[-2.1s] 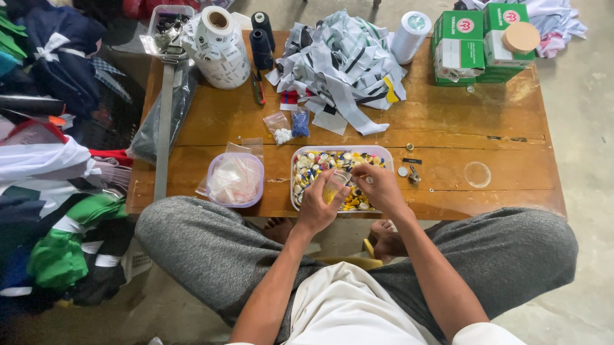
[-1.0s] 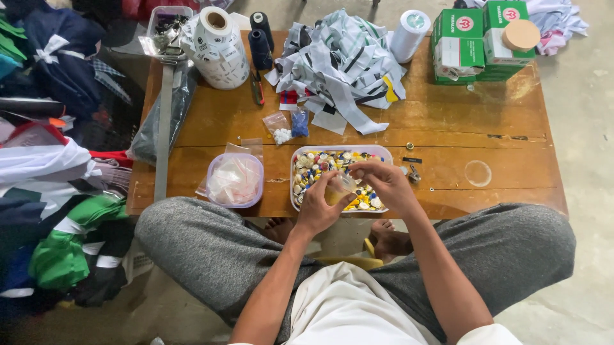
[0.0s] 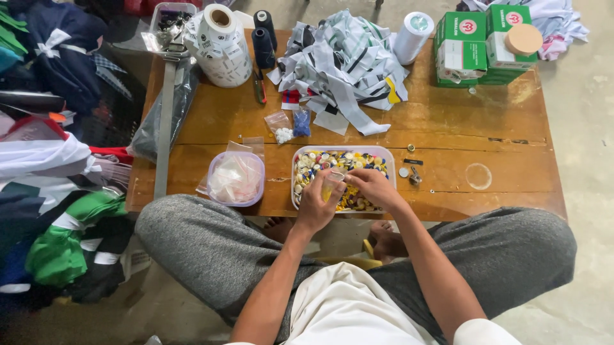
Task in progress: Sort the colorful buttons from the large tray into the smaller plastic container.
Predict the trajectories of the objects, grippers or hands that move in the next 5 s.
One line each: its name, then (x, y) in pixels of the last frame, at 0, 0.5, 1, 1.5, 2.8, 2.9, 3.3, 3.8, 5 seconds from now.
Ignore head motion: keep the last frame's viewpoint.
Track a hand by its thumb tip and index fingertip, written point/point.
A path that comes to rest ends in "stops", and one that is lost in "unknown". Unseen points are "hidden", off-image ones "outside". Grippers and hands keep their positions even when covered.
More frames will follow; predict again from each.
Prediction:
small clear plastic bag of yellow buttons: (331, 186) (332, 186) (332, 186) (334, 185) (345, 184) (345, 184) (346, 181) stops
left hand: (347, 185)/(341, 174) (349, 185)/(341, 173) (348, 184)/(341, 173) (350, 186)/(342, 172) (355, 196)/(346, 178) (354, 196)/(345, 179) (354, 192)/(348, 183) (360, 208)/(353, 188) (355, 190)/(354, 190)
right hand: (346, 177)/(342, 177) (350, 182)/(346, 173) (350, 174)/(345, 169) (355, 178)/(350, 171) (355, 176)/(352, 172) (356, 175)/(352, 172) (356, 174)/(352, 171) (360, 169)/(358, 170) (358, 169)/(355, 167)

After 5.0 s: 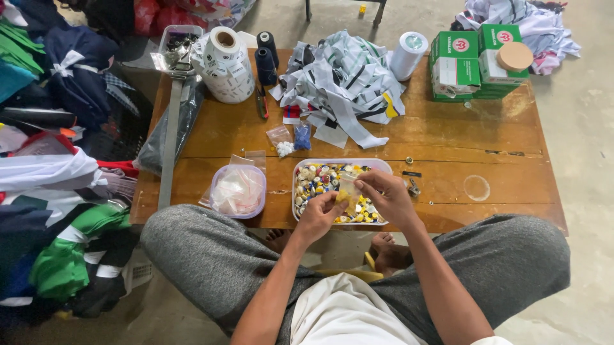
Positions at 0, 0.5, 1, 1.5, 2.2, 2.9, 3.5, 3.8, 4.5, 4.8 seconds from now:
small clear plastic bag of yellow buttons: (347, 192) (347, 192) (333, 196) (327, 193) (323, 190) (325, 191) (327, 196) (328, 196) (337, 202) (338, 202)
left hand: (353, 202)/(352, 202) (348, 197)/(349, 198) (352, 203)/(337, 183) (344, 197)/(331, 175) (337, 193)/(330, 180) (338, 192)/(333, 182) (341, 193)/(336, 185) (344, 195)/(338, 186) (354, 205)/(345, 191) (354, 205)/(344, 191)
right hand: (356, 182)/(353, 180) (356, 183)/(353, 182) (344, 196)/(340, 191) (347, 191)/(346, 181) (359, 188)/(350, 174) (350, 184)/(345, 175) (354, 198)/(347, 193) (355, 192)/(349, 186) (347, 195)/(342, 190) (347, 193)/(342, 187)

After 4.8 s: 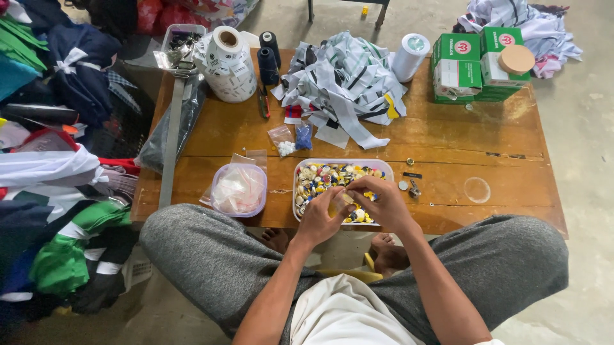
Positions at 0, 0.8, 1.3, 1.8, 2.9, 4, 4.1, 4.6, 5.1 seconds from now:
right hand: (350, 194)/(345, 188) (346, 202)/(340, 171) (344, 201)/(339, 186) (357, 187)/(347, 177) (360, 199)/(344, 176) (348, 199)/(345, 191) (352, 198)/(348, 188) (356, 185)/(351, 177) (360, 181)/(357, 173)

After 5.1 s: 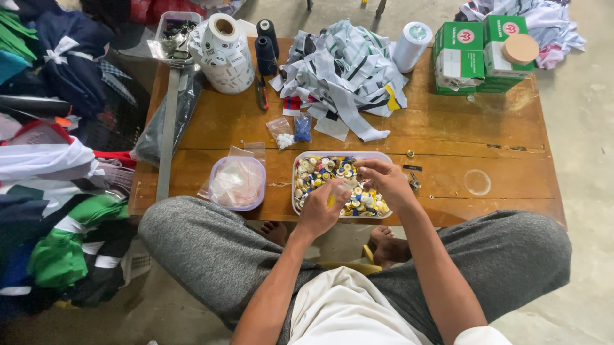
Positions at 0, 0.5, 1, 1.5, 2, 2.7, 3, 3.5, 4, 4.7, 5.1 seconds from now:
small clear plastic bag of yellow buttons: (339, 193) (339, 193) (341, 192) (336, 186) (330, 189) (336, 209) (346, 179) (350, 188) (351, 189) (348, 188) (354, 194)
left hand: (350, 190)/(346, 185) (352, 192)/(345, 186) (355, 197)/(346, 180) (346, 196)/(334, 169) (342, 187)/(335, 164) (345, 212)/(348, 192) (341, 192)/(336, 168) (343, 192)/(344, 178) (348, 193)/(345, 187) (347, 193)/(344, 183) (345, 196)/(353, 186)
right hand: (361, 170)/(357, 163) (349, 183)/(346, 175) (360, 172)/(353, 166) (355, 175)/(351, 166) (350, 175)/(344, 164) (344, 200)/(346, 196) (369, 173)/(362, 172) (370, 192)/(360, 192) (366, 193)/(356, 189) (361, 185)/(357, 182) (368, 191)/(362, 187)

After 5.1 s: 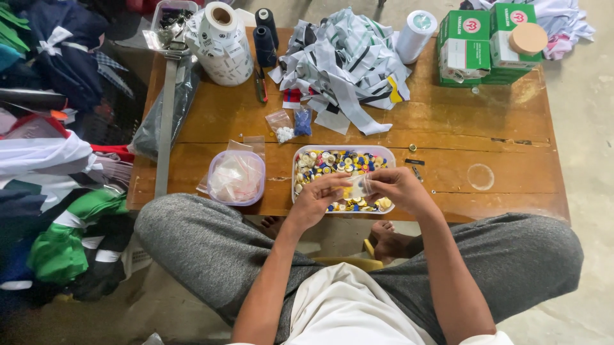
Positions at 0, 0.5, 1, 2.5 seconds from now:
small clear plastic bag of yellow buttons: (353, 188) (344, 192) (341, 193) (326, 173)
left hand: (343, 190)/(352, 180) (366, 210)/(355, 170) (362, 204)/(352, 176) (332, 175)/(330, 160)
right hand: (367, 185)/(361, 181) (352, 190)/(349, 184) (350, 189)/(345, 182) (348, 188)/(343, 167)

